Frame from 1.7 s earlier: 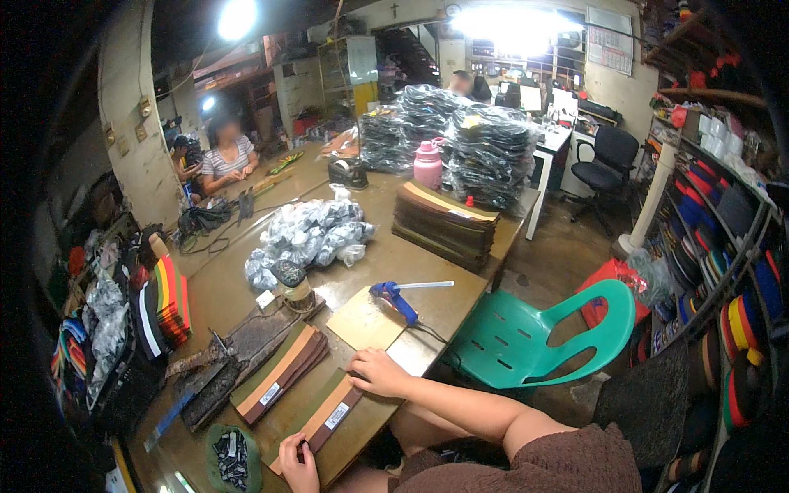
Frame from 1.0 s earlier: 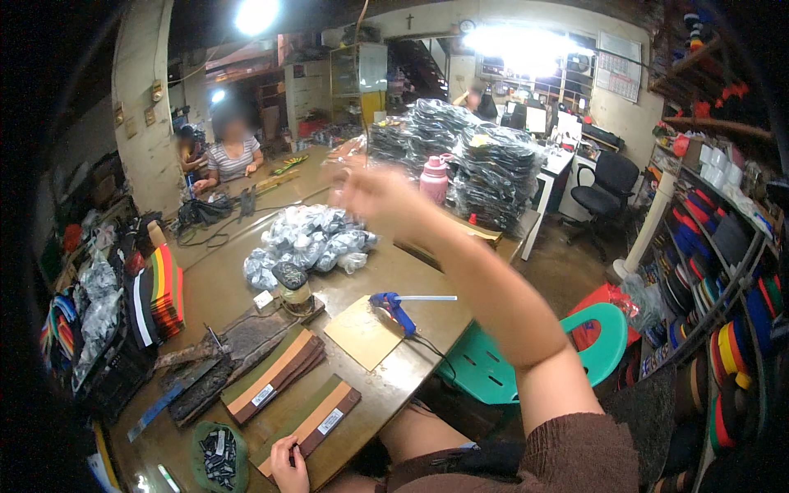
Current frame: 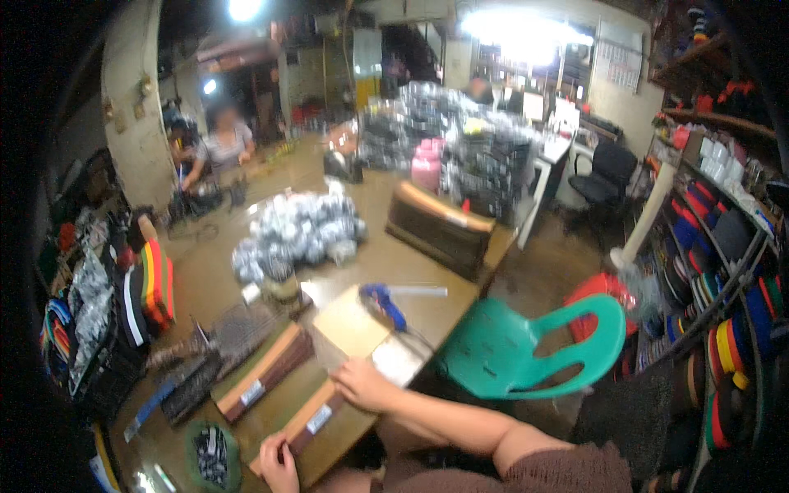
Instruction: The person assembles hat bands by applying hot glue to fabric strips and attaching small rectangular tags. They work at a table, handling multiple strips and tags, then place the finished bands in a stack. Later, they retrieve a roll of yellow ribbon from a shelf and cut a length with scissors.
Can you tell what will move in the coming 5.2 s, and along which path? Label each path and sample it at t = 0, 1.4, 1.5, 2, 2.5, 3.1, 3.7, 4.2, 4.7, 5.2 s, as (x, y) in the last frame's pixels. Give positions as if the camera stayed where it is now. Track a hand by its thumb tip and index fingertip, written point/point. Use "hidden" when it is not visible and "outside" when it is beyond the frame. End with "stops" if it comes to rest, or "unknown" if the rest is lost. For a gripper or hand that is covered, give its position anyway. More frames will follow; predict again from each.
blue hot glue gun: (381, 298) (334, 367) (332, 385) (346, 417) (370, 335) (386, 296) (384, 304) stops
green, tan and brown striped band: (306, 422) (290, 426) (290, 426) (290, 426) (290, 426) (290, 426) (290, 426) (290, 426) (294, 427) (306, 430)
small black folded tag: hidden (279, 432) (280, 432) (306, 426) (301, 428) (325, 452) (355, 465) (360, 485) (348, 445) (343, 452)
left hand: (287, 451)/(284, 442) (276, 450)/(274, 445) (281, 443)/(279, 437) (299, 432)/(300, 424) (296, 434)/(294, 424) (319, 454)/(320, 447) (340, 478)/(343, 470) (351, 487)/(356, 480) (295, 465)/(285, 449) (320, 471)/(313, 462)
right hand: (338, 390)/(333, 375) (338, 379)/(342, 364) (342, 402)/(344, 386) (350, 433)/(367, 413) (371, 347)/(381, 337) (381, 308)/(396, 306) (367, 443)/(364, 438) (369, 489)/(363, 487) (351, 448)/(348, 448) (346, 455)/(344, 456)

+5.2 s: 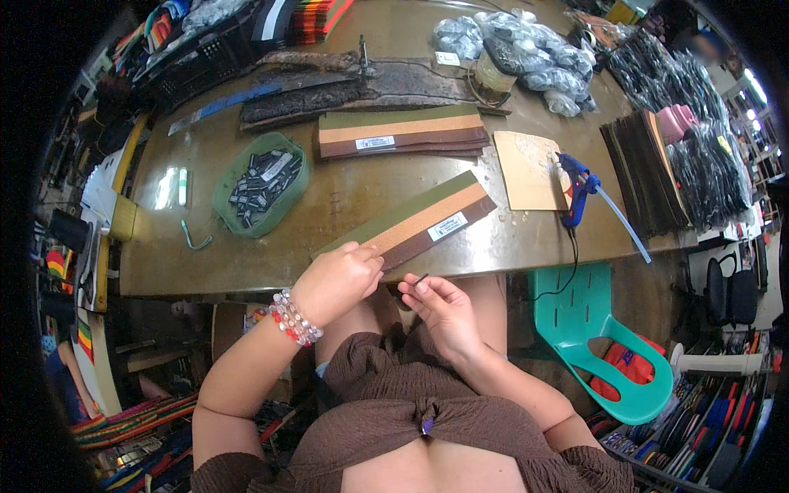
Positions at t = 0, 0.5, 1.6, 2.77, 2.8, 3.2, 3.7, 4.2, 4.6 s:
blue hot glue gun: (579, 182) (579, 182) (579, 182) (579, 182) (579, 182) (597, 162) (439, 231) (410, 236) (455, 179)
green, tan and brown striped band: (407, 227) (407, 227) (406, 225) (411, 128) stops
green, tan and brown striped band: hidden (466, 196) (466, 196) (414, 224) (416, 221) (411, 217) (404, 216) stops
small black folded tag: (420, 280) (397, 266) (393, 250) hidden hidden hidden hidden hidden hidden
left hand: (375, 279)/(376, 264) (378, 272)/(384, 260) (384, 256)/(374, 252) (371, 227)/(371, 189) (376, 253)/(374, 214) (361, 244)/(367, 217) (351, 228)/(356, 212) (350, 226)/(357, 212) (344, 228)/(354, 213)
right hand: (422, 285)/(417, 284) (409, 270)/(400, 269) (397, 254)/(395, 251) (496, 193)/(501, 178) (517, 206)/(527, 192) (579, 173)/(589, 177) (440, 252)/(459, 229) (410, 257)/(437, 235) (465, 207)/(483, 192)

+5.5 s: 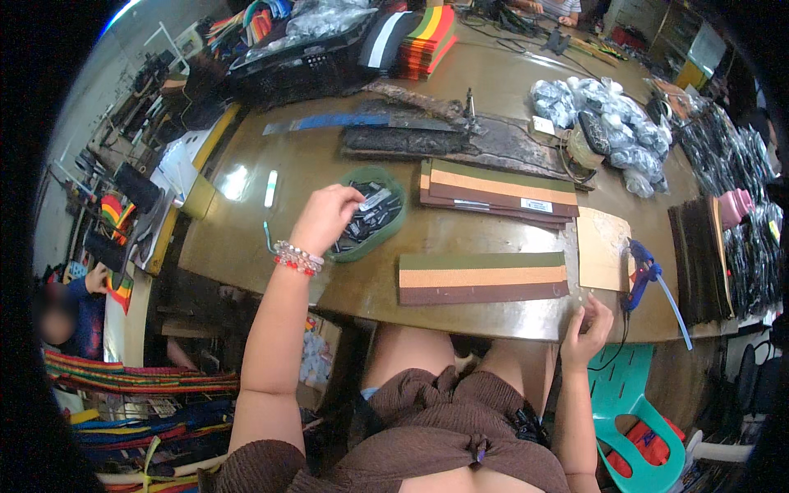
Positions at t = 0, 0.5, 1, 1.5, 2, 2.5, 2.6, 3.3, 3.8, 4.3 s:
blue hot glue gun: (644, 267) (644, 267) (644, 267) (644, 267) (644, 267) (644, 267) (644, 267) (644, 267) (644, 267) (650, 240)
small black folded tag: hidden hidden hidden hidden hidden hidden hidden hidden (323, 204) (463, 271)
white printed rectangular label: (375, 198) (376, 194) (400, 211) (453, 282) (454, 293) (453, 294) stops
left hand: (356, 206)/(356, 201) (368, 201)/(363, 194) (401, 221)/(423, 205) (434, 279)/(436, 277) (439, 291)/(428, 290) (433, 294)/(431, 285) (430, 308)/(435, 294) (366, 208)/(364, 202) (322, 202)/(326, 198) (455, 267)/(460, 262)
right hand: (585, 312)/(594, 301) (582, 312)/(583, 305) (537, 302)/(539, 292) (470, 282)/(470, 279) (471, 288)/(479, 275) (473, 292)/(480, 272) (447, 317)/(457, 277) (432, 344)/(454, 287) (632, 297)/(652, 301) (640, 253)/(656, 254)

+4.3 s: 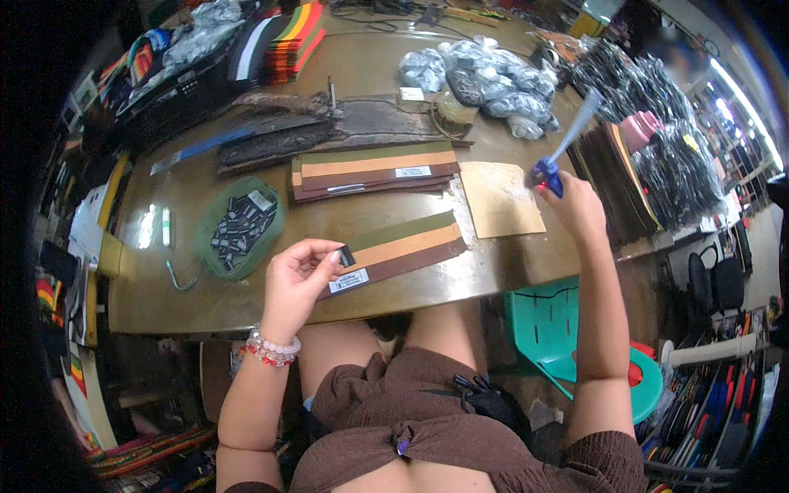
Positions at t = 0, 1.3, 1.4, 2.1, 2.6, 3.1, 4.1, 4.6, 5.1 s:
blue hot glue gun: (545, 176) (510, 188) (511, 189) (509, 193) (509, 193) (509, 193) (509, 193) (525, 172) (458, 260)
green, tan and brown striped band: (385, 251) (385, 251) (385, 251) (385, 251) (379, 248) (394, 255) (376, 123) (378, 166) (378, 166)
green, tan and brown striped band: hidden hidden hidden hidden hidden (447, 245) (447, 245) (390, 252) (383, 255)
small black folded tag: (345, 255) (363, 264) (367, 271) (417, 357) (443, 287) (417, 264) hidden hidden hidden
left hand: (335, 253)/(341, 247) (352, 264)/(360, 257) (356, 271)/(364, 263) (409, 354)/(421, 347) (390, 276)/(397, 258) (403, 277)/(413, 260) (388, 137)/(381, 137) (361, 264)/(361, 243) (357, 281)/(356, 251)
right hand: (537, 191)/(556, 188) (499, 194)/(514, 197) (496, 202)/(516, 198) (416, 361)/(416, 356) (444, 290)/(439, 292) (424, 266)/(418, 265) (507, 242)/(518, 237) (513, 186)/(529, 186) (454, 277)/(471, 259)

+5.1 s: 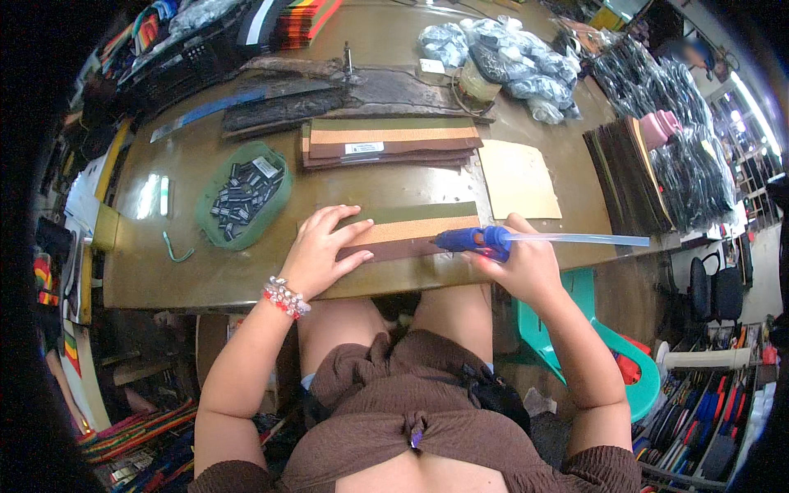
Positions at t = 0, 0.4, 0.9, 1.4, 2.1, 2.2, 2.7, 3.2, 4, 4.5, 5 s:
blue hot glue gun: (476, 240) (472, 239) (537, 185) (539, 190) (539, 190) (539, 190) (539, 190) (539, 190) (539, 190) (539, 190) (552, 160)
green, tan and brown striped band: (394, 230) (396, 230) (390, 239) (379, 241) stops
white printed rectangular label: (265, 166) (265, 166) (265, 166) (265, 166) (413, 293) (417, 307) (423, 252) stops
left hand: (366, 256)/(366, 224) (365, 256)/(366, 224) (351, 265)/(353, 233) (244, 177)/(247, 173) (398, 300)/(394, 286) (414, 316)/(408, 300) (406, 252)/(396, 252) (402, 252)/(390, 246) (246, 196)/(249, 189) (226, 177)/(228, 175) (352, 225)/(356, 213)
right hand: (469, 258)/(487, 240) (463, 258)/(500, 238) (529, 185)/(540, 185) (504, 245)/(515, 233) (432, 285)/(428, 278) (420, 299)/(417, 290) (436, 245)/(442, 234) (433, 248)/(439, 235) (447, 272)/(438, 261) (493, 247)/(505, 242) (540, 168)/(557, 171)

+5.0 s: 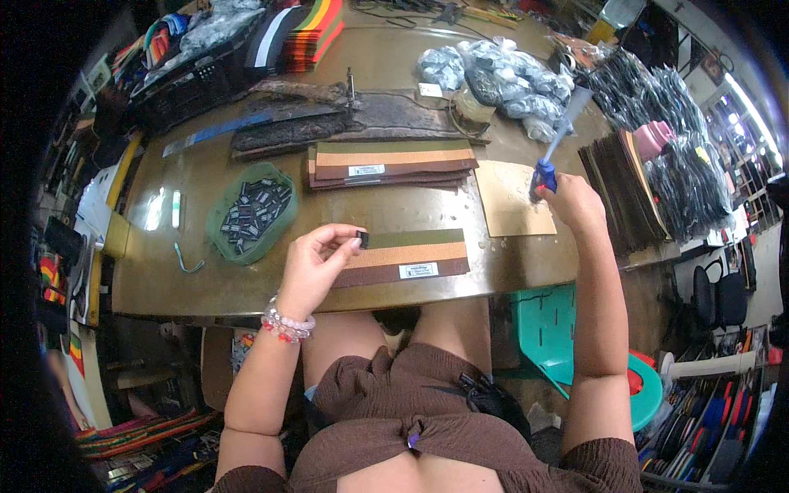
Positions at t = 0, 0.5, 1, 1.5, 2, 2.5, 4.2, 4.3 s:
blue hot glue gun: (544, 177) (452, 264) (467, 253) (531, 208) stops
green, tan and brown striped band: (388, 256) (388, 256) (388, 256) (388, 256) (388, 256) (393, 268) (381, 194) (389, 174)
small black folded tag: (361, 239) (381, 237) (380, 238) (406, 319) (405, 354) (408, 312) hidden hidden
white printed rectangular label: (418, 270) (418, 270) (418, 270) (418, 270) (418, 270) (426, 242) (429, 193) (435, 176)
left hand: (354, 242)/(359, 231) (372, 238)/(376, 237) (372, 239)/(377, 237) (396, 314)/(407, 309) (395, 349)/(407, 334) (379, 329)/(383, 307) (337, 217)/(339, 205) (340, 200)/(343, 188)
right hand: (533, 186)/(551, 187) (439, 283)/(466, 271) (468, 264)/(482, 250) (502, 253)/(517, 243) (404, 362)/(403, 355) (413, 317)/(406, 316) (458, 204)/(446, 174) (463, 188)/(453, 156)

